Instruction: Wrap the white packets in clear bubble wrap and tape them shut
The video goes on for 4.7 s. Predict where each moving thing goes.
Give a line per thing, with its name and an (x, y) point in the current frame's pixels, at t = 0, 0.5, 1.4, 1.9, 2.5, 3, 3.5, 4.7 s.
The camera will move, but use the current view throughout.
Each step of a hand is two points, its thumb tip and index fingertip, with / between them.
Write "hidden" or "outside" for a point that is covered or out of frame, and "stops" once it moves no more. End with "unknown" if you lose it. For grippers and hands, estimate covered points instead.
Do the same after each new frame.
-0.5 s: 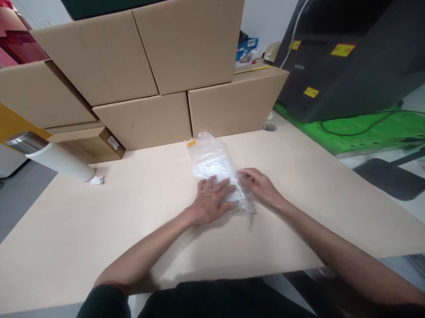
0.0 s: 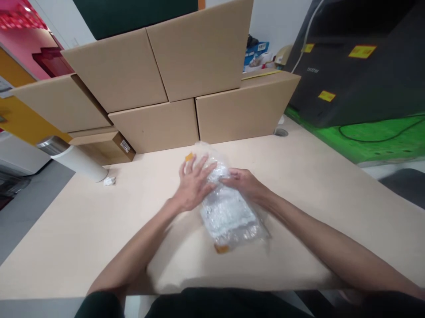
white packet with yellow circles: (227, 205) (208, 234) (181, 226) (191, 191) (189, 184) stops
clear bubble wrap sheet: (224, 199) (208, 236) (175, 234) (191, 200) (189, 188) stops
left hand: (217, 185)/(217, 166) (177, 198)/(183, 178) unknown
right hand: (220, 181)/(223, 180) (195, 215)/(178, 212) (174, 189)/(176, 186) (193, 167)/(201, 167) (190, 180)/(195, 163) (193, 207)/(190, 173) (198, 210)/(190, 175) (196, 201)/(193, 170)

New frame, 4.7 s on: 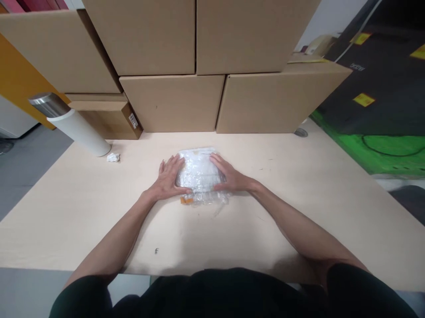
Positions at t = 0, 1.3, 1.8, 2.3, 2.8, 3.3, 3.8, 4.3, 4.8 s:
white packet with yellow circles: (199, 170) (190, 187) (172, 191) (183, 194) (187, 195) (153, 201) (146, 204) (143, 206) (184, 191)
clear bubble wrap sheet: (201, 177) (195, 180) (201, 178) (201, 184) (202, 186) (201, 187) (201, 186) (199, 183) (203, 180)
left hand: (192, 191)/(185, 158) (178, 203)/(179, 201) (155, 219)/(126, 199) (134, 220)/(119, 212) (170, 208)/(168, 213) (132, 211)/(133, 221) (124, 215)/(124, 225) (123, 214)/(121, 218) (186, 204)/(191, 197)
right hand: (211, 189)/(208, 155) (215, 175)/(212, 155) (233, 168)/(230, 152) (253, 173)/(252, 160) (256, 186)/(255, 179) (255, 189)/(256, 180) (257, 182)/(256, 173) (147, 217)/(142, 207) (191, 184)/(183, 194)

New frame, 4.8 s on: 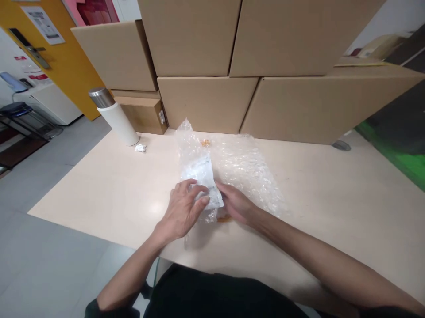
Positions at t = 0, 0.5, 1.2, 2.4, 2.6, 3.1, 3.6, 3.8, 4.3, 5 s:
white packet with yellow circles: (203, 185) (201, 189) (251, 180) (249, 181) (254, 194) (242, 179) (233, 170) (234, 170) (233, 169) (231, 167)
clear bubble wrap sheet: (224, 177) (229, 179) (250, 171) (250, 172) (255, 185) (245, 188) (236, 176) (238, 176) (236, 175) (233, 174)
left hand: (206, 196)/(209, 192) (196, 191)/(185, 176) (267, 203)/(268, 187) (260, 204)/(265, 189) (250, 179)/(244, 150) (230, 169)/(224, 158) (224, 161)/(207, 143) (230, 180)/(224, 153) (226, 187)/(221, 155) (223, 188)/(218, 150)
right hand: (212, 179)/(202, 188) (205, 187)/(205, 192) (269, 188)/(261, 184) (256, 161)/(257, 161) (262, 167)/(258, 165) (255, 149)/(256, 155) (230, 171)/(237, 151) (233, 177)/(238, 151) (235, 185)/(236, 151) (222, 181)/(230, 152)

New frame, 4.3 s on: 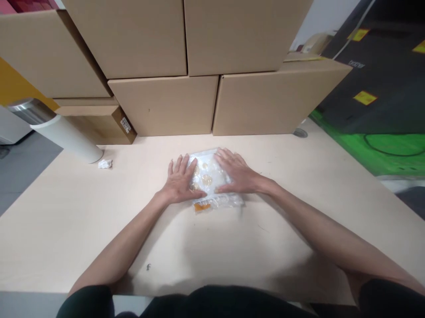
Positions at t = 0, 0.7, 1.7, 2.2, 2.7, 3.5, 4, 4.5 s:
clear bubble wrap sheet: (212, 179) (209, 179) (208, 179) (213, 180) (218, 178) (218, 176) (219, 177) (221, 174)
left hand: (204, 194)/(196, 160) (201, 196)/(191, 156) (197, 200)/(190, 157) (191, 202)/(195, 167) (204, 198)/(213, 191) (215, 206)/(220, 201) (224, 211)/(225, 203) (202, 183)/(204, 182)
right hand: (212, 192)/(209, 155) (199, 189)/(203, 157) (215, 201)/(213, 165) (233, 176)/(227, 159) (240, 166)/(239, 159) (261, 153)/(239, 154) (256, 152)/(243, 155) (246, 159)/(238, 158)

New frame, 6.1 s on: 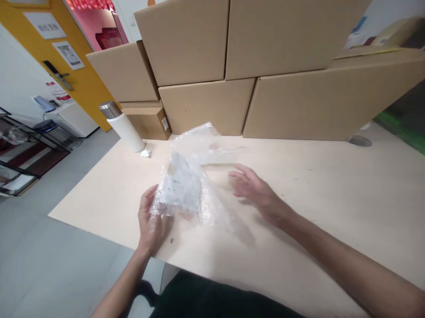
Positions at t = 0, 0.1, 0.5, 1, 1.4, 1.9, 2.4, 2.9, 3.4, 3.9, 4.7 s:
white packet with yellow circles: (181, 185) (183, 187) (190, 191) (190, 191) (219, 190) (219, 190) (178, 185) (178, 185) (175, 181) (212, 183) (223, 184)
clear bubble wrap sheet: (194, 179) (196, 179) (220, 182) (231, 182) (234, 183) (234, 185) (232, 183) (231, 182) (229, 184) (237, 179) (245, 177)
right hand: (232, 185)/(231, 166) (209, 207)/(215, 168) (248, 175)/(247, 168) (288, 177)/(290, 171) (289, 189)/(293, 183) (289, 192)/(292, 185) (290, 190)/(292, 185) (196, 196)/(191, 191) (177, 193)/(185, 199) (225, 188)/(224, 191) (231, 175)/(224, 182)

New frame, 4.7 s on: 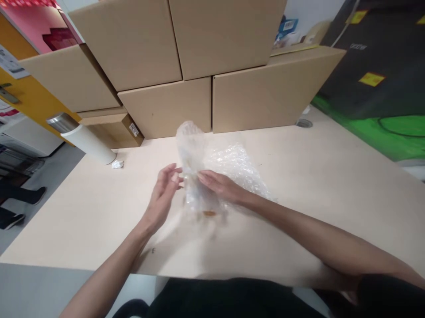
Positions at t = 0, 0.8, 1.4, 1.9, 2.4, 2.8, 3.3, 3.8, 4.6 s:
white packet with yellow circles: (195, 184) (230, 173) (228, 199) (207, 174) (207, 171) (208, 171) (209, 172) (208, 172) (202, 168)
clear bubble wrap sheet: (212, 174) (231, 166) (234, 205) (210, 178) (209, 176) (209, 175) (210, 176) (210, 176) (204, 174)
left hand: (178, 175)/(178, 166) (249, 194)/(247, 178) (198, 178)/(206, 158) (195, 164)/(181, 154) (201, 188)/(193, 155) (198, 194)/(193, 156) (201, 198)/(195, 159) (200, 200)/(195, 160) (183, 159)/(177, 166)
right hand: (199, 175)/(196, 182) (232, 157)/(238, 159) (228, 163)/(230, 161) (206, 159)/(209, 149) (214, 196)/(209, 158) (222, 200)/(216, 160) (225, 192)/(216, 162) (227, 195)/(217, 163) (219, 178)/(220, 154)

